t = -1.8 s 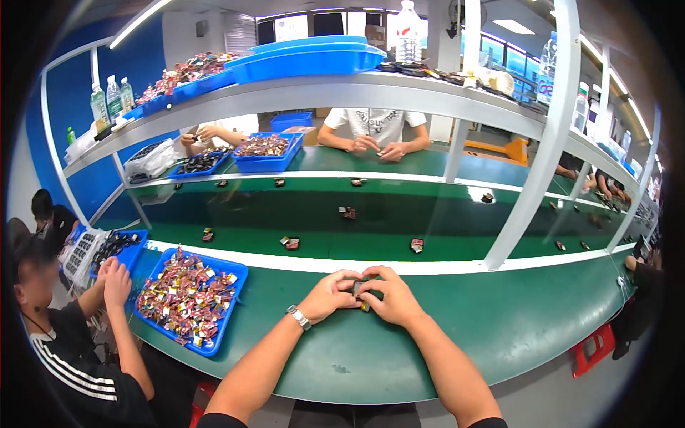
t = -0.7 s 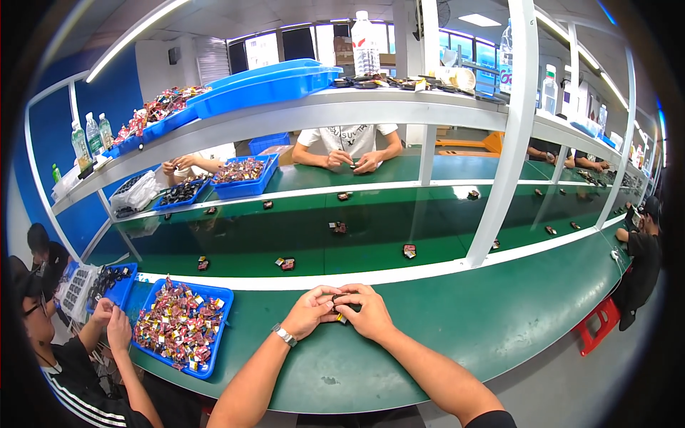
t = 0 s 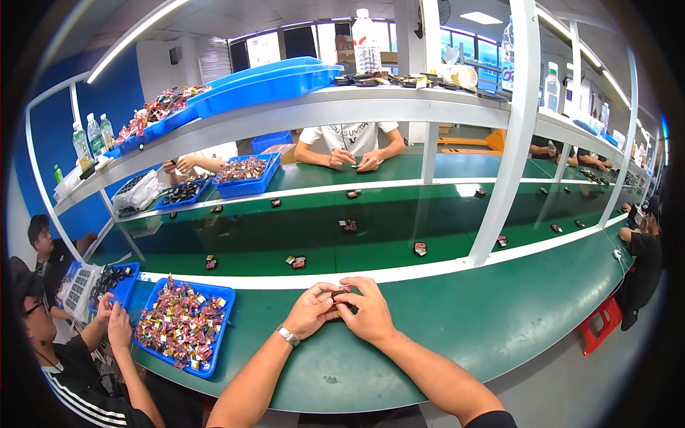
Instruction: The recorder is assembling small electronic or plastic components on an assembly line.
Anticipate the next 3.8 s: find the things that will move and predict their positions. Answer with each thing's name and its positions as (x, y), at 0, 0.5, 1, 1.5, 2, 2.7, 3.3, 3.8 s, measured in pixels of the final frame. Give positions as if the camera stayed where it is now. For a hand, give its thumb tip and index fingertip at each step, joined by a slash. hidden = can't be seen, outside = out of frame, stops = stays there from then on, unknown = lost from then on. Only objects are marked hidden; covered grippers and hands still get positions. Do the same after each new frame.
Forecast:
small black housing with red circuit board: (339, 299) (340, 302) (340, 298) (337, 299) (335, 296) (391, 253) stops
small black housing with red circuit board: (298, 261) (298, 261) (298, 261) (298, 261) (298, 261) (311, 264) (300, 316) (317, 300)
left hand: (332, 299)/(336, 290) (335, 297)/(339, 289) (334, 297)/(340, 288) (335, 298)/(338, 288) (332, 294)/(334, 283) (322, 283)/(324, 278) (332, 292)/(338, 295) (328, 295)/(337, 285)
right hand: (342, 305)/(339, 299) (342, 302)/(339, 296) (342, 301)/(342, 295) (341, 299)/(341, 296) (336, 302)/(337, 289) (331, 267)/(349, 253) (350, 312)/(345, 287) (341, 300)/(339, 287)

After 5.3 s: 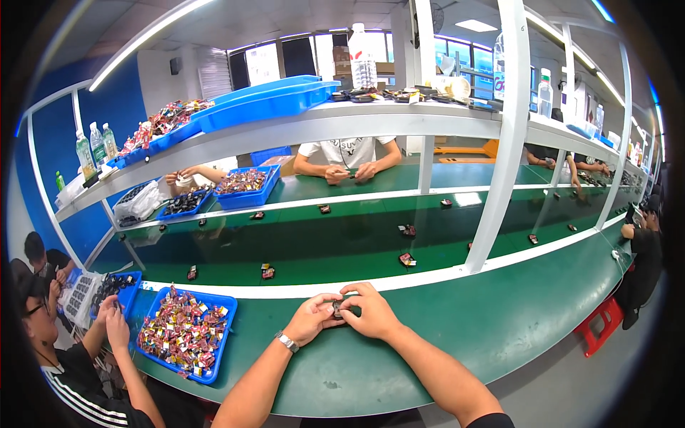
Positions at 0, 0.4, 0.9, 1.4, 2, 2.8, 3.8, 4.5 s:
small black housing with red circuit board: (338, 308) (335, 307) (336, 306) (335, 305) (330, 304) (330, 305) (330, 305) (377, 260)
right hand: (344, 315)/(343, 312) (339, 312)/(337, 307) (336, 313)/(333, 308) (336, 313)/(331, 304) (339, 306)/(337, 299) (341, 308)/(339, 303) (340, 308)/(339, 302) (400, 241)/(411, 230)

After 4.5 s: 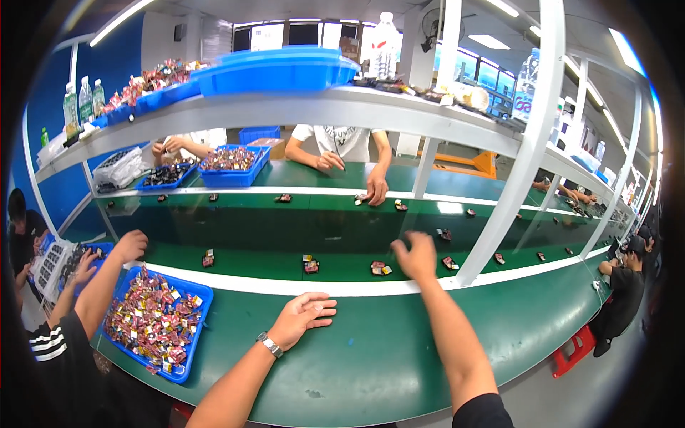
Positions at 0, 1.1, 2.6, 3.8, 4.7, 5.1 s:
small black housing with red circuit board: (444, 234) (329, 316) (328, 318) (332, 321) (333, 317) (335, 316)
right hand: (396, 244)/(408, 234) (337, 319)/(329, 284) (335, 318)/(330, 307) (331, 323)/(329, 318) (324, 318)/(321, 311) (325, 316)/(322, 309)

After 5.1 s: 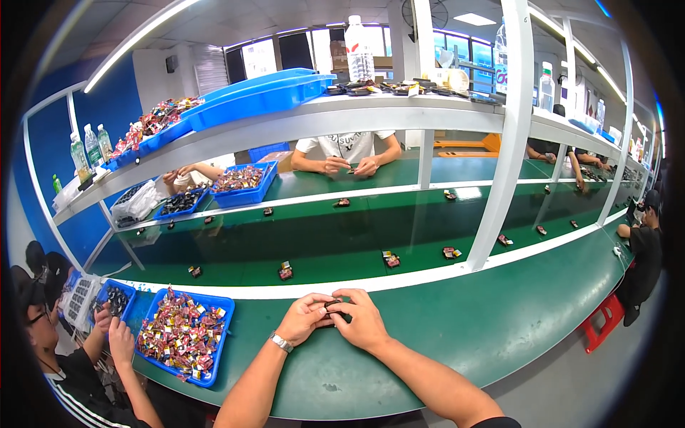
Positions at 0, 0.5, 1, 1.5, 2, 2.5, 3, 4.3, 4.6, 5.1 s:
small black housing with red circuit board: (333, 309) (322, 306) (312, 307) (312, 310) (308, 306) (414, 265) stops
small black housing with red circuit board: (391, 259) (391, 259) (391, 259) (391, 259) (391, 259) (376, 273) (365, 283) (324, 313) stops
right hand: (335, 314)/(332, 308) (335, 314)/(330, 305) (339, 307)/(339, 302) (337, 309)/(336, 303) (331, 311)/(330, 298) (387, 258)/(402, 244) (375, 290)/(384, 264) (341, 316)/(342, 313) (339, 320)/(338, 316) (337, 316)/(335, 310)

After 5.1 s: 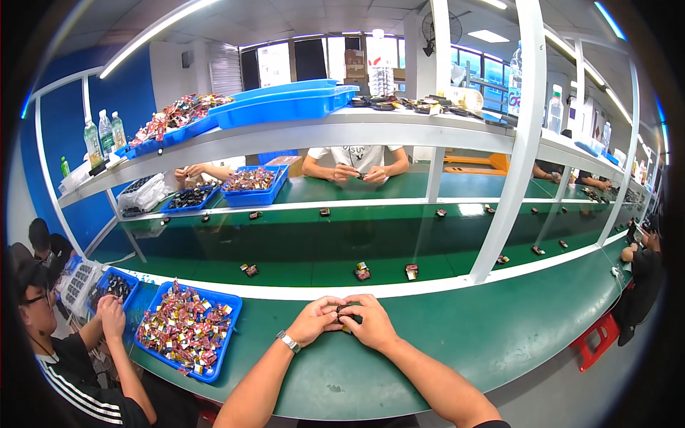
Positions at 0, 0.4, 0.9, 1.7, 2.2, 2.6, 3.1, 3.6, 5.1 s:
small black housing with red circuit board: (342, 314) (343, 313) (348, 310) (344, 306) (338, 308) (337, 304) (358, 272) (414, 271) (414, 271)
small black housing with red circuit board: (362, 272) (362, 272) (362, 272) (362, 272) (362, 272) (362, 272) (362, 272) (401, 269) (336, 316)
left hand: (337, 314)/(343, 304) (337, 314)/(344, 304) (336, 311)/(340, 303) (335, 308)/(340, 300) (336, 308)/(340, 300) (334, 306)/(338, 298) (333, 303)/(337, 291) (336, 304)/(342, 296) (342, 313)/(347, 303)
right hand: (345, 319)/(343, 314) (345, 318)/(342, 312) (345, 317)/(342, 311) (344, 312)/(343, 305) (345, 313)/(343, 307) (341, 313)/(342, 305) (359, 278)/(364, 268) (402, 275)/(416, 261) (354, 320)/(352, 314)

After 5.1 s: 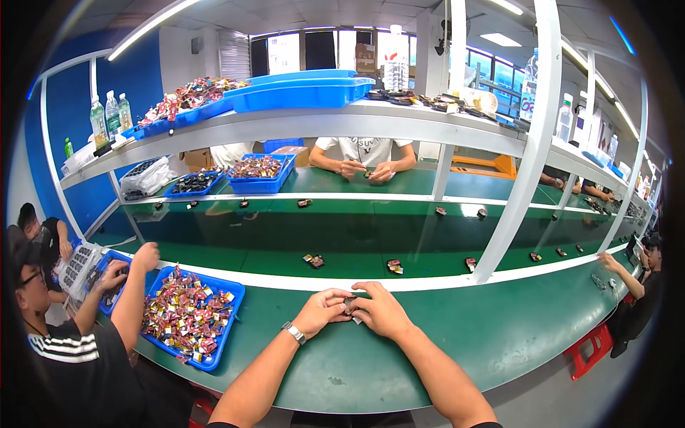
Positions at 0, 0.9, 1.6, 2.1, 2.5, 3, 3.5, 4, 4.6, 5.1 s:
small black housing with red circuit board: (351, 307) (382, 309) (356, 307) (358, 306) (362, 304) (353, 302) (344, 302) (345, 303) (346, 304) (356, 301)
left hand: (344, 306)/(350, 296) (332, 309)/(336, 299) stops
right hand: (356, 313)/(354, 308) (339, 317)/(338, 313) (348, 314)/(345, 308) (345, 313)/(341, 305) (346, 312)/(341, 304) (345, 309)/(343, 300) stops

